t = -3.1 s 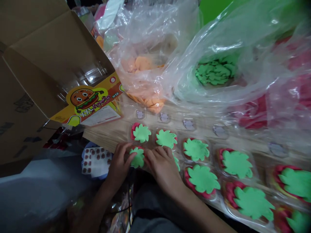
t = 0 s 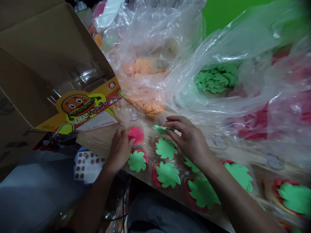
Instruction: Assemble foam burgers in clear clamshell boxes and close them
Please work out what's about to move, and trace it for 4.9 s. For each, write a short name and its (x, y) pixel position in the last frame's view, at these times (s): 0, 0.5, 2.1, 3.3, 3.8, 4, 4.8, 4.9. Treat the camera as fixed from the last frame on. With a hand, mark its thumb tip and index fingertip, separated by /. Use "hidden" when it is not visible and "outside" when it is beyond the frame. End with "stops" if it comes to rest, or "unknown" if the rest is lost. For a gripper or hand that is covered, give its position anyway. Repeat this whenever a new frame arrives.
green foam lettuce leaf: (161, 129) (172, 142) hidden hidden hidden hidden outside outside
left hand: (132, 139)/(131, 135) (132, 136)/(135, 132) outside outside outside unknown
right hand: (167, 128)/(162, 128) (175, 128)/(172, 127) unknown

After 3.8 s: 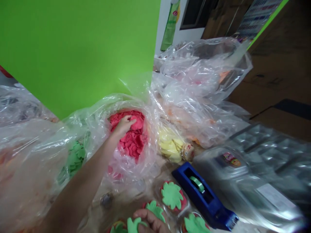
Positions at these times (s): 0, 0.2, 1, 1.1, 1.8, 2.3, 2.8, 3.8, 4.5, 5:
red scalloped foam slice: (136, 123) (140, 139) (114, 132) (115, 135) (132, 181) outside outside hidden hidden hidden
clear plastic bag of orange foam buns: (7, 165) (7, 165) (7, 165) (7, 165) (7, 165) (7, 165) (7, 165) (7, 165) (26, 180) (33, 176)
left hand: (136, 121)/(136, 119) (134, 134)/(137, 140) (107, 130)/(114, 121) (126, 132)/(134, 128) (124, 169)/(131, 163) outside outside outside outside/(5, 205) (47, 161)/(46, 158)

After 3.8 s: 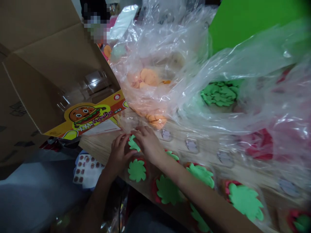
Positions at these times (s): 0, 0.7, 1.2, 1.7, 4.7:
green foam lettuce leaf: (134, 143) (140, 143) stops
clear plastic bag of orange foam buns: (148, 82) (157, 85) (156, 86) (157, 88) (164, 84)
left hand: (135, 148)/(130, 133) (157, 99)/(158, 94) (174, 81)/(171, 78) (157, 75)/(154, 72) (157, 107)/(156, 112)
right hand: (136, 138)/(130, 134) (173, 93)/(172, 87) (189, 107)/(189, 110) (195, 109)/(193, 111) (193, 113)/(185, 118)

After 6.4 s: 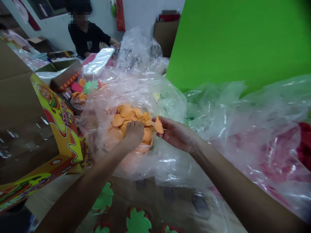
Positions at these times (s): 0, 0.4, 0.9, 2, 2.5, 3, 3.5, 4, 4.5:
orange foam bun: hidden hidden (127, 114) (136, 227) (134, 217) stops
orange foam bun: (159, 126) (161, 125) (163, 126) outside outside outside outside stops
left hand: (143, 131)/(141, 127) (140, 126)/(139, 124) (137, 117)/(136, 113) (133, 223)/(140, 219) outside outside outside (130, 141)/(135, 139) (134, 126)/(134, 123)
right hand: (156, 118)/(154, 120) (157, 122)/(159, 120) (162, 123)/(164, 122) outside outside outside outside (155, 153)/(146, 150) unknown

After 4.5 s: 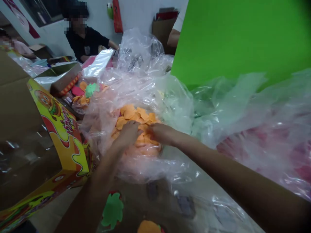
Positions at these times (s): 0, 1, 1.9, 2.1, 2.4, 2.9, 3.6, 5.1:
bunch of orange foam buns: hidden hidden hidden hidden (146, 125) (150, 126) (148, 138) (151, 128)
left hand: (140, 129)/(139, 125) (140, 114)/(139, 115) (136, 119)/(137, 117) (135, 117)/(136, 115) (133, 116)/(135, 114) (139, 121)/(144, 121) (149, 140)/(146, 132) unknown

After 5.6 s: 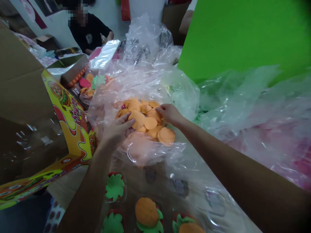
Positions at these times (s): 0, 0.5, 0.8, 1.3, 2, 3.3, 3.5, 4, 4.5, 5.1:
orange foam bun: (137, 120) (113, 190) (110, 232) (111, 232) stops
bunch of orange foam buns: (154, 113) (158, 115) (161, 116) (175, 147) outside outside outside outside outside outside
left hand: (135, 118)/(137, 113) (108, 193)/(110, 186) outside (181, 184)/(161, 144) outside/(186, 209) unknown
right hand: (156, 109)/(157, 114) (162, 107)/(163, 112) (167, 109)/(167, 114) (192, 137)/(183, 137) outside unknown

